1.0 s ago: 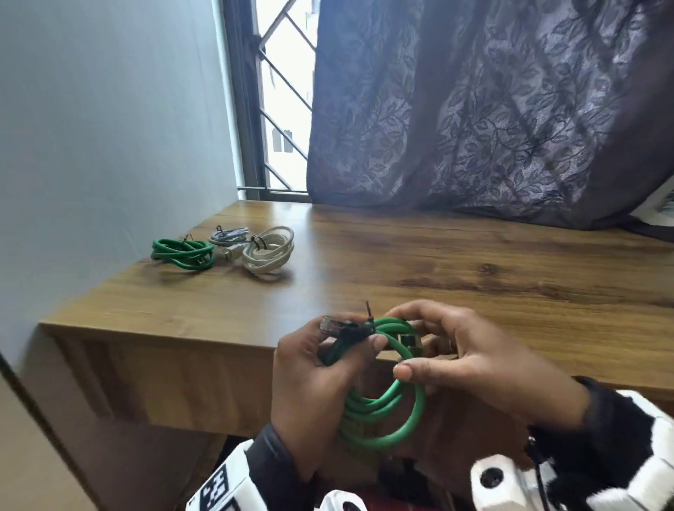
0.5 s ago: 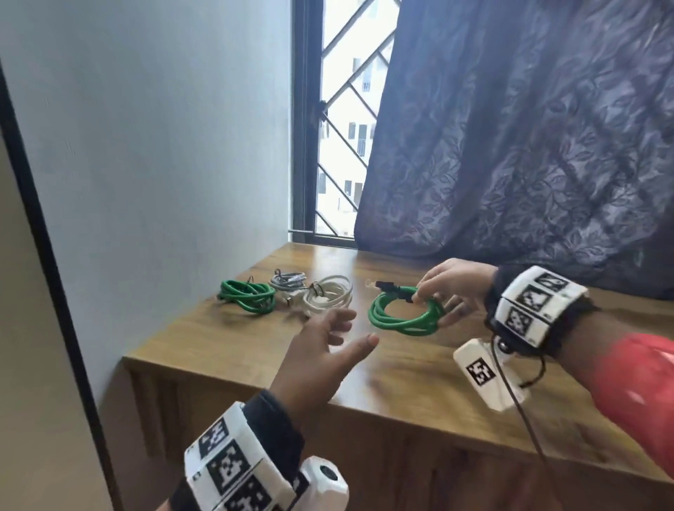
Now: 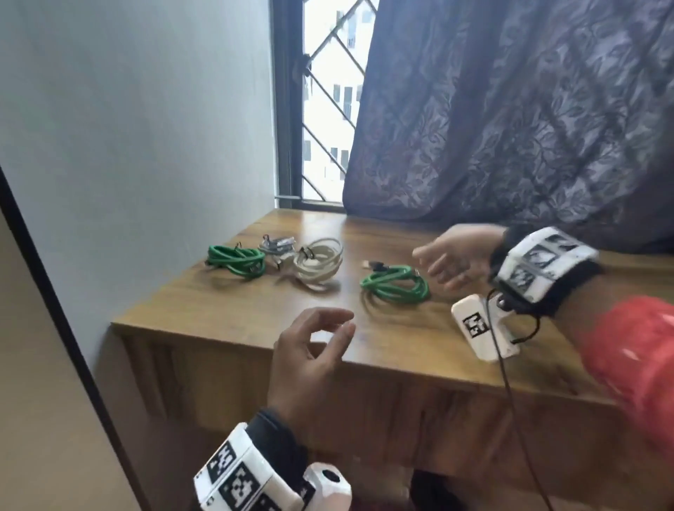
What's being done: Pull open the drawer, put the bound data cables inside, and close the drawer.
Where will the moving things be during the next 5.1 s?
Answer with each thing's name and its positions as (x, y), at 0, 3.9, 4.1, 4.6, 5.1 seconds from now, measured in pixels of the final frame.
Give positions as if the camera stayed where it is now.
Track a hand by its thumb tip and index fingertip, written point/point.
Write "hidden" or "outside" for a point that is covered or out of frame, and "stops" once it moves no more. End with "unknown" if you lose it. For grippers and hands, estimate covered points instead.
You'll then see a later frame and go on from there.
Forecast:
left hand: (356, 325)/(356, 318) (226, 390)/(245, 358) (259, 298)/(262, 291) (328, 268)/(317, 227) (322, 291)/(334, 245)
right hand: (413, 256)/(421, 267) (646, 474)/(645, 470) (459, 301)/(470, 304) (371, 262)/(387, 242) (390, 300)/(377, 268)

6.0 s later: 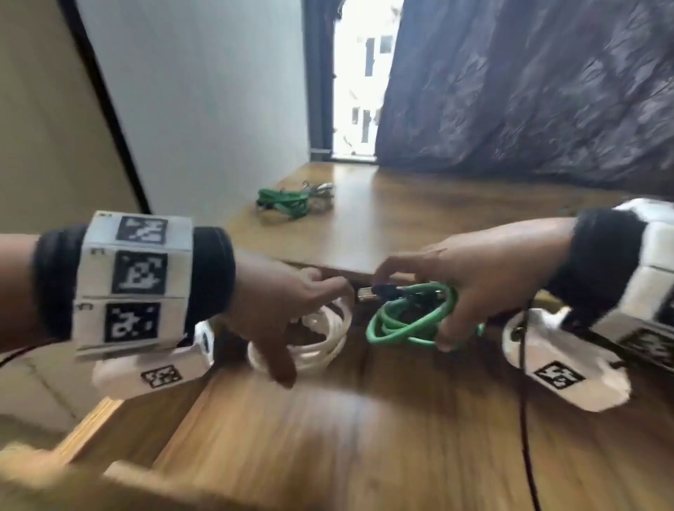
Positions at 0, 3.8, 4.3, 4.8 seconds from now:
green coiled data cable: (413, 314) (382, 448) stops
white coiled data cable: (305, 339) (283, 420) stops
green coiled data cable: (282, 201) (484, 457) (470, 461) (470, 461)
grey coiled data cable: (319, 194) (552, 444) (592, 498) (592, 498)
left hand: (290, 394)/(350, 297) (447, 460)/(449, 430) unknown
right hand: (436, 354)/(372, 294) (573, 448)/(553, 437) outside/(604, 399) unknown

